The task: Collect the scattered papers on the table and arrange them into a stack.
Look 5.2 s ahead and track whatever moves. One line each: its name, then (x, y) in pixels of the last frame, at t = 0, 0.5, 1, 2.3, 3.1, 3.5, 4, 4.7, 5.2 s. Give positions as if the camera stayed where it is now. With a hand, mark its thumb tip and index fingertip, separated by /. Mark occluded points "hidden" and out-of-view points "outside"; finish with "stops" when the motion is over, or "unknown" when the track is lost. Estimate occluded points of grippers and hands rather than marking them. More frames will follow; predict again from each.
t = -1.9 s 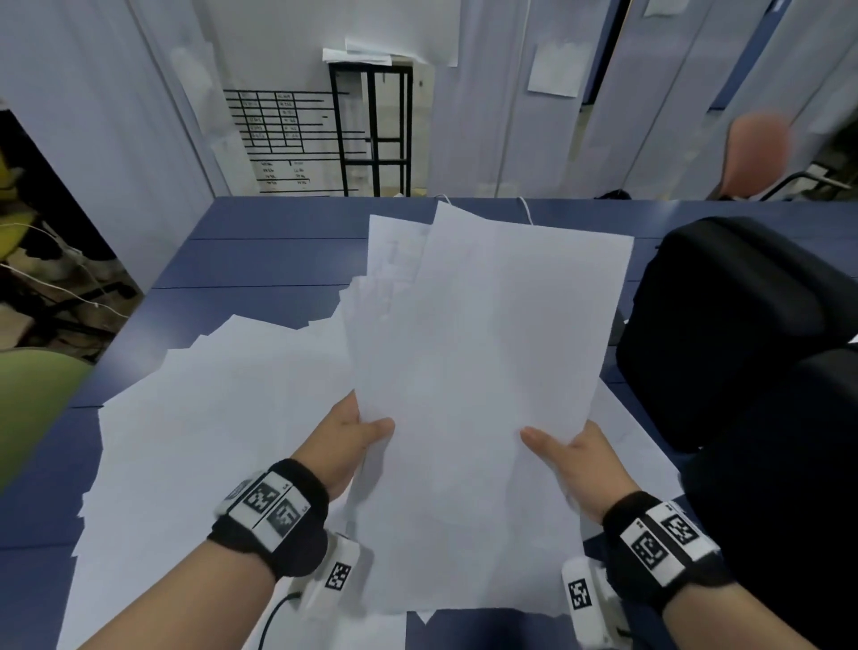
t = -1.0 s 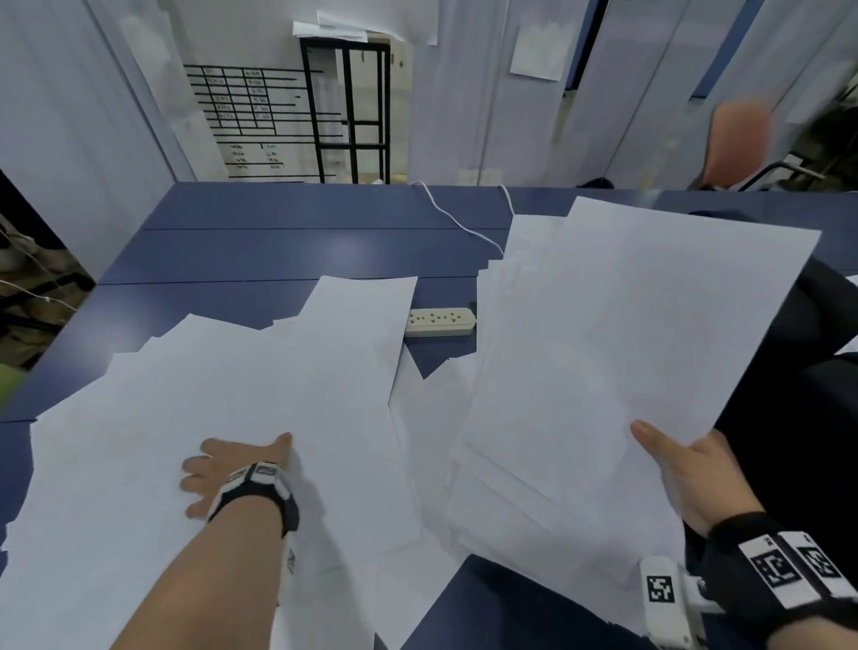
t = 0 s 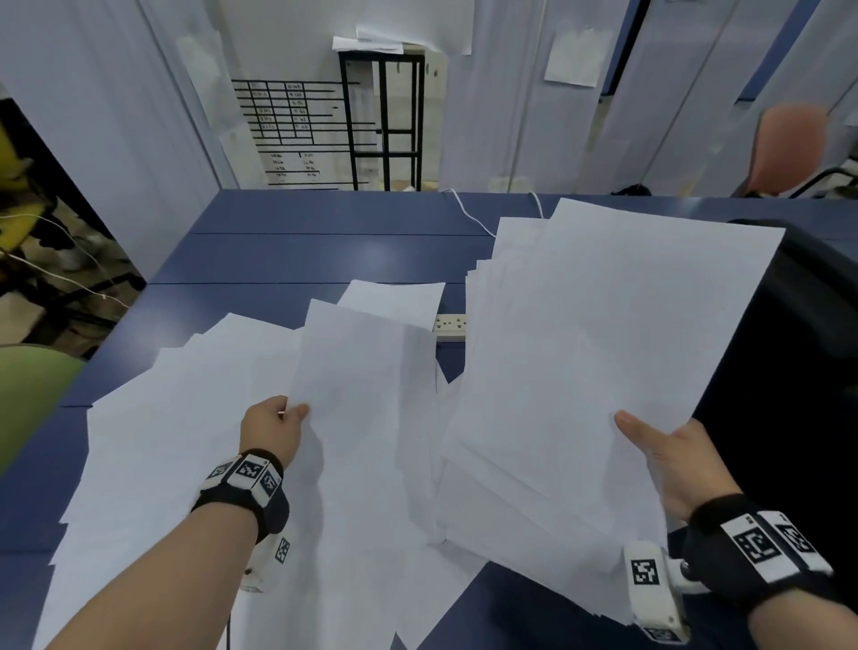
stack of white papers: (583, 395) (581, 368) (559, 391) (506, 477) (512, 476) (521, 478) (495, 486) (514, 470) (480, 493)
few white paper sheets: (365, 429) (335, 459) (355, 459) (337, 370) hidden hidden hidden hidden hidden
white paper sheet: hidden hidden hidden hidden hidden hidden (318, 539) (319, 530) (296, 523)
left hand: (301, 406)/(291, 429) (250, 440)/(266, 410) (312, 457)/(297, 465) (284, 366)/(257, 293) (450, 436)/(404, 416) (462, 430)/(440, 420) (252, 498)/(225, 487) (314, 521)/(281, 447) (274, 492)/(257, 500)
right hand: (612, 409)/(612, 394) (603, 388)/(603, 373) (595, 421)/(585, 393) (537, 479)/(535, 468) (568, 450)/(543, 472) (546, 478)/(537, 477) (545, 498)/(535, 486) (548, 488)/(545, 475) (510, 513)/(506, 503)

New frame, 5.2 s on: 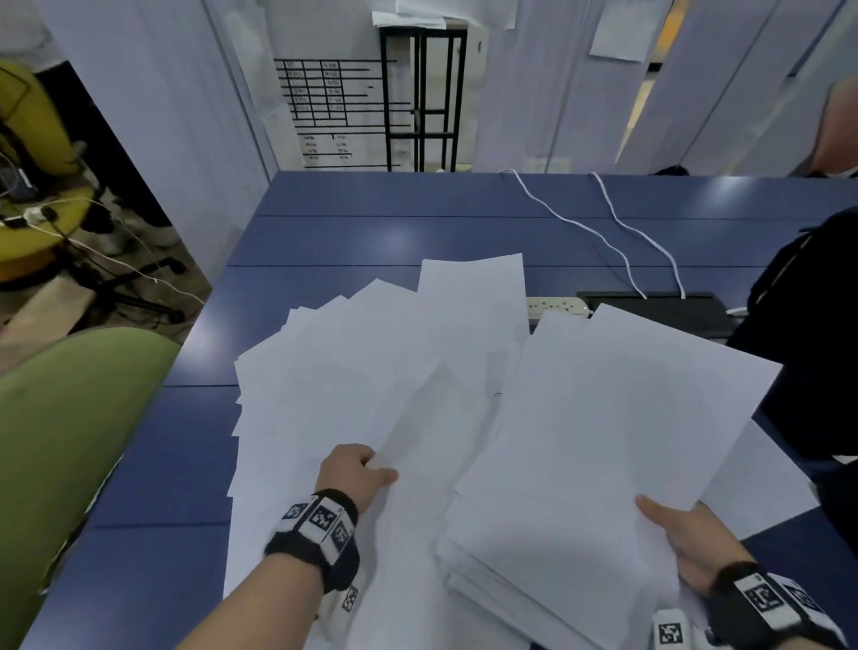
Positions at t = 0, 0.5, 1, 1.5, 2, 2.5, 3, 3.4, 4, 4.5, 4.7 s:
stack of white papers: (597, 476) (583, 477) (586, 485) (584, 482) (583, 484) (580, 482) (582, 468) (534, 463) (500, 475) (524, 471) (514, 477)
white paper sheet: (416, 503) (391, 494) (402, 497) (400, 493) (400, 488) (412, 483) (391, 437) (305, 289) hidden hidden hidden
left hand: (394, 472)/(379, 479) (337, 474)/(332, 469) (334, 445)/(331, 445) (352, 459)/(345, 437) (330, 453)/(332, 454) (361, 453)/(358, 454) (331, 417)/(319, 406) (289, 312)/(298, 269) (425, 453)/(422, 435) (442, 441)/(431, 420) (353, 459)/(326, 440)
right hand: (635, 496)/(626, 486) (622, 500)/(617, 487) (630, 515)/(622, 505) (629, 512)/(625, 504) (624, 510)/(623, 503) (627, 514)/(623, 508) (626, 505)/(618, 491) (568, 482)/(568, 470) (567, 442)/(558, 458) (551, 482)/(550, 472) (556, 486)/(553, 477)

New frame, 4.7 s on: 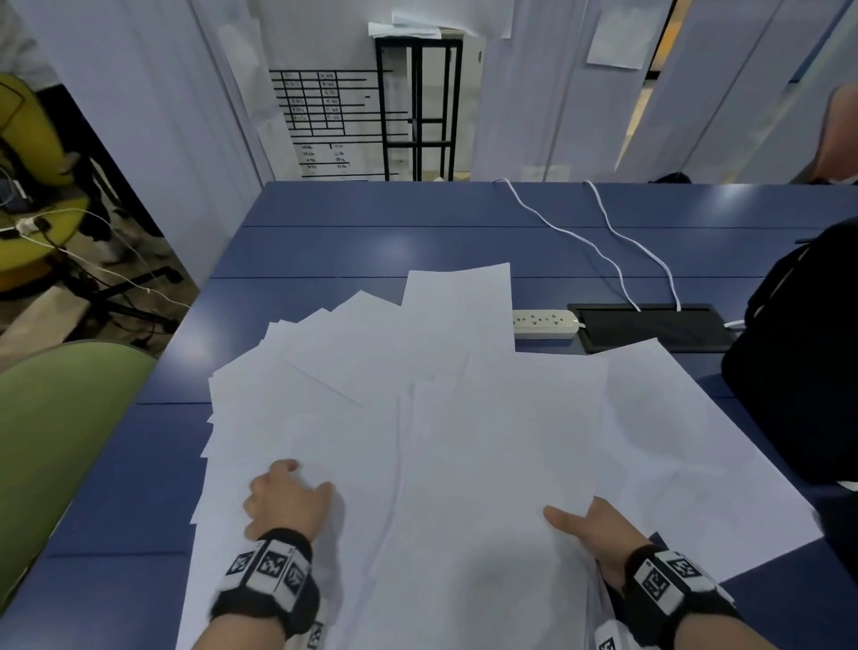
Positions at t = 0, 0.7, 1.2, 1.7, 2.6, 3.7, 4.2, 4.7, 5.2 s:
stack of white papers: (496, 503) (496, 508) (584, 500) (589, 513) (568, 500) (493, 497) (504, 490) (588, 462) (611, 462)
few white paper sheets: (342, 509) (347, 520) (362, 483) (383, 513) (365, 487) hidden hidden hidden hidden
spread of loose white papers: (302, 436) (302, 436) (302, 436) (302, 436) (302, 436) (302, 436) (302, 436) (303, 426) (275, 450)
few white paper sheets: (459, 315) (459, 315) (459, 315) (459, 315) (459, 315) (459, 315) (459, 315) (459, 315) (485, 344)
left hand: (325, 483)/(299, 463) (335, 516)/(297, 493) (270, 470)/(262, 449) (328, 488)/(315, 482) (295, 464)/(292, 434) (413, 478)/(395, 447) (437, 470)/(416, 454) (420, 437)/(390, 400) (392, 502)/(390, 434)
right hand: (540, 513)/(537, 503) (557, 514)/(555, 508) (635, 513)/(628, 509) (647, 535)/(644, 527) (608, 503)/(610, 497) (558, 463)/(560, 477) (544, 506)/(545, 488) (631, 496)/(623, 475) (664, 488)/(645, 466)

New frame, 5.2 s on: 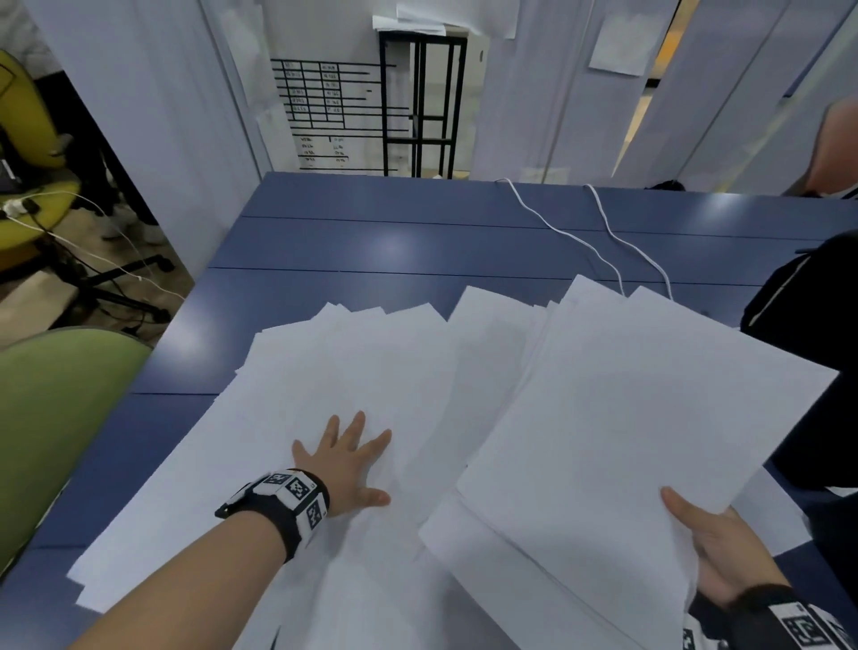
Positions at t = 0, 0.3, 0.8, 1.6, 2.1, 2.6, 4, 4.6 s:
stack of white papers: (610, 462) (568, 483) (551, 496) (549, 500) (540, 496) (514, 540) (459, 468) (434, 475)
spread of loose white papers: (282, 442) (268, 449) (235, 441) stops
pair of white paper sheets: hidden (419, 387) (420, 387) (398, 403) (389, 364) (421, 294) hidden hidden
few white paper sheets: (489, 342) (506, 330) (506, 330) (506, 330) (506, 330) (506, 330) (506, 330) (550, 389)
left hand: (390, 498)/(389, 430) (381, 447)/(348, 417) (407, 433)/(393, 437) (371, 423)/(363, 429) (337, 379)/(333, 378) (342, 311)/(309, 286) (400, 476)/(401, 462) (382, 477)/(384, 463)
right hand: (662, 489)/(642, 467) (611, 512)/(602, 493) (601, 522)/(593, 507) (596, 521)/(593, 508) (592, 527)/(587, 509) (588, 527)/(585, 513) (530, 481)/(529, 470) (549, 444)/(565, 446)

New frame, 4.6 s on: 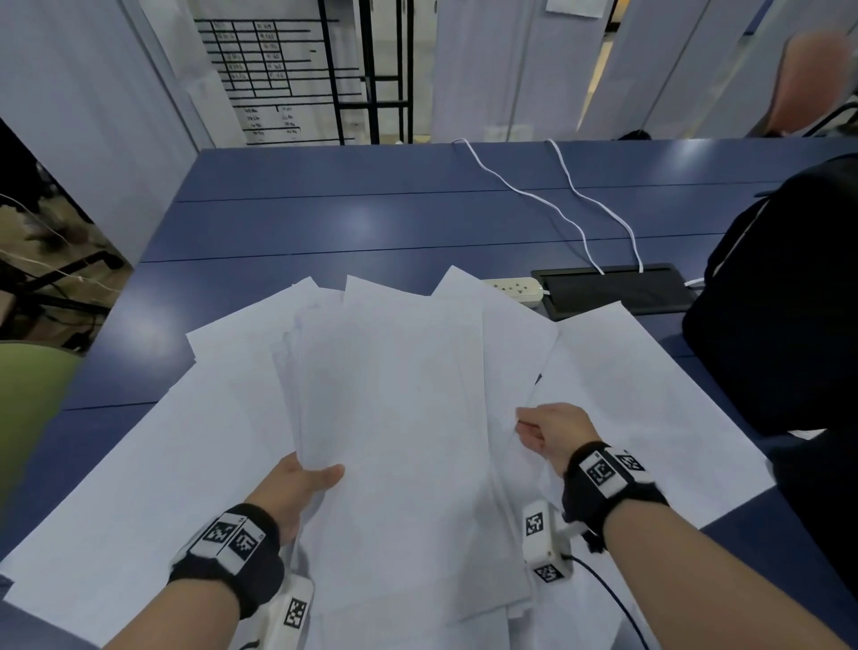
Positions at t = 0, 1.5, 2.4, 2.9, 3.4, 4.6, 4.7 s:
stack of white papers: (399, 462) (400, 471) (401, 473) (406, 469) (402, 471) (402, 487) (393, 490)
few white paper sheets: (512, 362) (516, 416) hidden hidden hidden hidden hidden
few white paper sheets: (643, 409) (643, 409) (643, 409) (610, 414) (607, 435) (579, 405) (525, 463)
left hand: (344, 472)/(346, 456) (367, 469)/(345, 457) (360, 480)/(352, 460) stops
right hand: (517, 418)/(533, 419) (598, 426)/(588, 409) (482, 473)/(475, 460) (677, 409)/(681, 399) (628, 424)/(667, 399) (634, 398)/(628, 396) (586, 436)/(579, 427)

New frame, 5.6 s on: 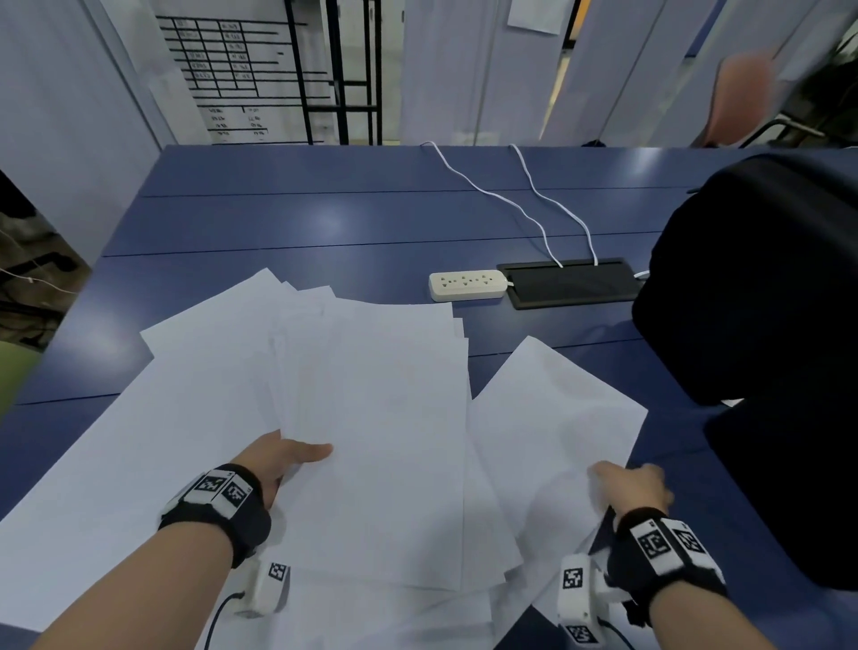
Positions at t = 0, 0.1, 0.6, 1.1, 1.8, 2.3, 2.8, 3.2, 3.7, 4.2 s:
stack of white papers: (375, 456) (377, 457) (359, 443) (305, 462) (303, 454) (341, 465) (352, 491) (389, 474) stops
few white paper sheets: (556, 442) (555, 444) (571, 395) (635, 364) (482, 524) (594, 450) (485, 423) hidden hidden hidden
left hand: (331, 453)/(327, 438) (331, 453)/(328, 438) (297, 451)/(289, 426) (247, 466)/(233, 445) (272, 475)/(246, 459) (281, 476)/(264, 454) (316, 477)/(298, 455) (308, 434)/(270, 448) (337, 416)/(336, 434) (323, 501)/(330, 468)
right hand: (596, 477)/(635, 477) (581, 471)/(600, 475) (617, 402)/(623, 402) (643, 406)/(651, 410) (519, 548)/(526, 540) (635, 448)/(676, 393) (540, 434)/(532, 399) (462, 450)/(474, 429) (435, 458)/(450, 422) (458, 458)/(458, 438)

